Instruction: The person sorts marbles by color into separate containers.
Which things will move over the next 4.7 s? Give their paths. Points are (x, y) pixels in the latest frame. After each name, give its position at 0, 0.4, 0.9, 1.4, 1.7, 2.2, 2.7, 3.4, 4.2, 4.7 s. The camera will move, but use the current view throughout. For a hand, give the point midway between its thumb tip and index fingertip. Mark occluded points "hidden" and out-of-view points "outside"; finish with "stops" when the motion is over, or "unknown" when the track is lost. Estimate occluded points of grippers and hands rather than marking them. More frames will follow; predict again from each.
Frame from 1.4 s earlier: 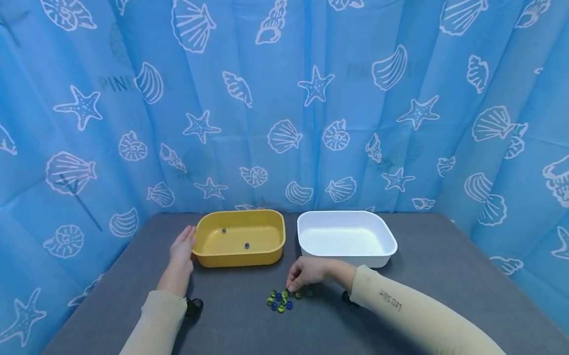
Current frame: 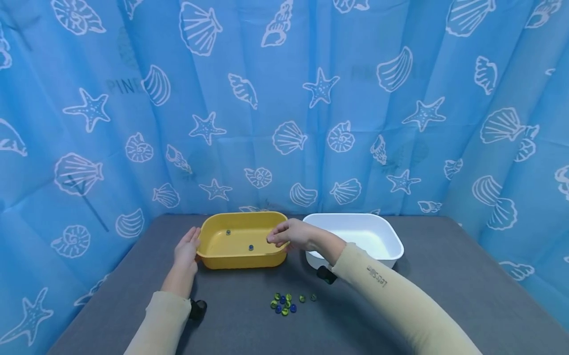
blue glass marble: (269, 241) (258, 231) (254, 232) (257, 242) (246, 238) (228, 232) stops
right hand: (273, 241) (264, 230) (259, 232) (260, 241) (262, 243) (261, 229) (267, 231) (289, 273) (298, 310) (297, 312)

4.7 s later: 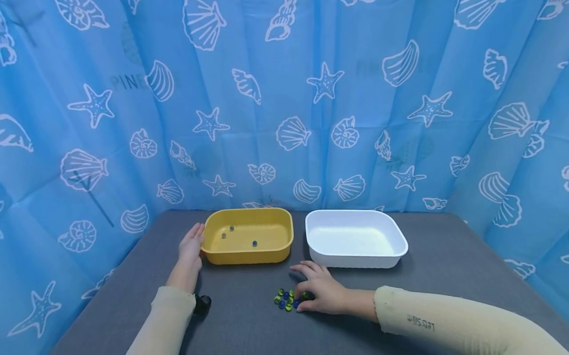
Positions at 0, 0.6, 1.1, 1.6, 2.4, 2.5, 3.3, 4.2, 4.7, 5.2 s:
blue glass marble: (296, 304) (297, 293) (295, 276) (291, 259) (278, 229) (276, 226) (263, 224) (266, 235) (266, 236) (272, 238)
right hand: (301, 307) (303, 296) (299, 279) (295, 262) (281, 232) (279, 229) (268, 227) (272, 236) (270, 235) (271, 219)

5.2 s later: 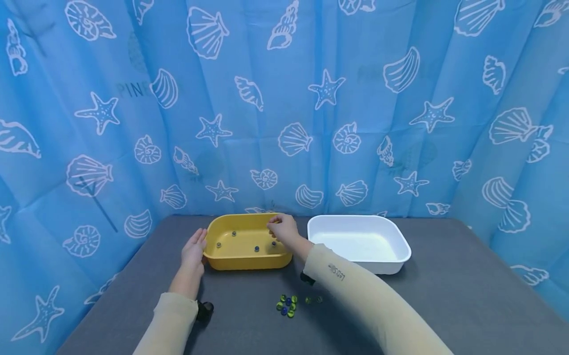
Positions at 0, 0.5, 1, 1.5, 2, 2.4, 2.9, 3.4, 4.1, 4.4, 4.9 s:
blue glass marble: (288, 301) (288, 301) (288, 301) (291, 305) (286, 298) (286, 296) (285, 297) (284, 292) (280, 255) (276, 242) (268, 229)
right hand: (273, 224) (278, 243) (288, 279) (295, 302) (292, 296) (292, 293) (292, 296) (291, 290) (285, 258) (280, 243) (273, 229)

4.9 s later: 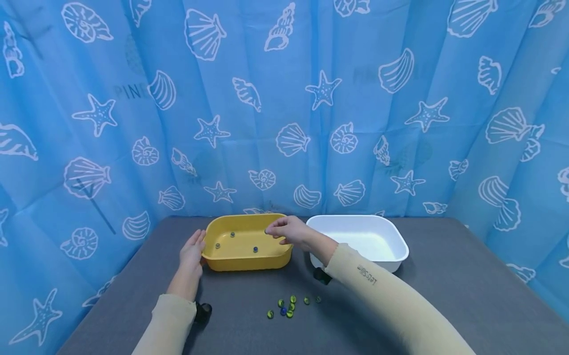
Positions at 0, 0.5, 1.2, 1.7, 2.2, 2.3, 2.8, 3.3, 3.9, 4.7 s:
blue glass marble: (267, 232) (264, 231) (259, 240) (261, 249) (264, 253) hidden hidden hidden hidden hidden
right hand: (271, 231) (268, 231) (264, 240) (266, 249) (265, 231) (264, 228) (270, 231) (275, 257) (283, 289) (287, 311)

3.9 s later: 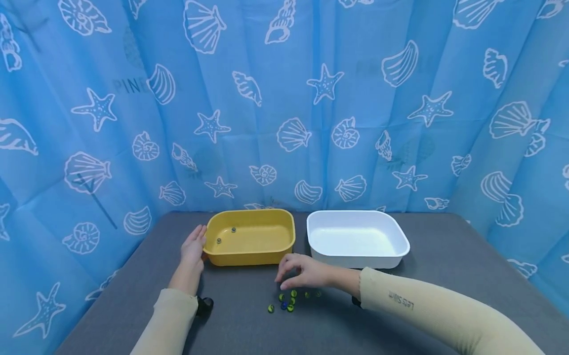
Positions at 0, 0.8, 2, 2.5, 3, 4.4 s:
blue glass marble: (284, 305) (283, 304) (283, 304) (282, 304) (280, 292) (271, 229)
right hand: (284, 284) (288, 306) (287, 307) (287, 306) (287, 291) (275, 229)

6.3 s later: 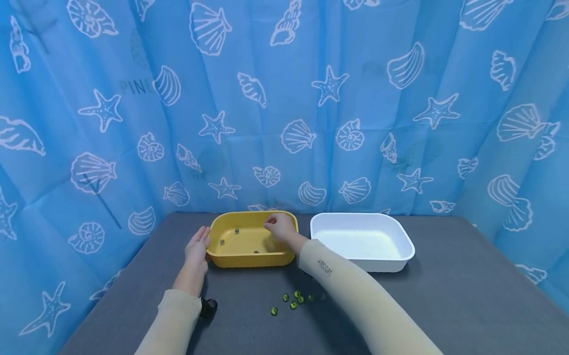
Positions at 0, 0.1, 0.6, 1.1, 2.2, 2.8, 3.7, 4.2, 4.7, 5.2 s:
green glass marble: (274, 312) (274, 312) (274, 312) (274, 312) (274, 312) (274, 312) (275, 307) (291, 277) (311, 254) (330, 240)
left hand: (210, 232) (210, 232) (207, 233) (194, 237) (258, 289) (275, 305) (284, 311) (300, 281) (320, 256) (340, 243)
right hand: (269, 226) (273, 221) (307, 228) (363, 223) (413, 226) stops

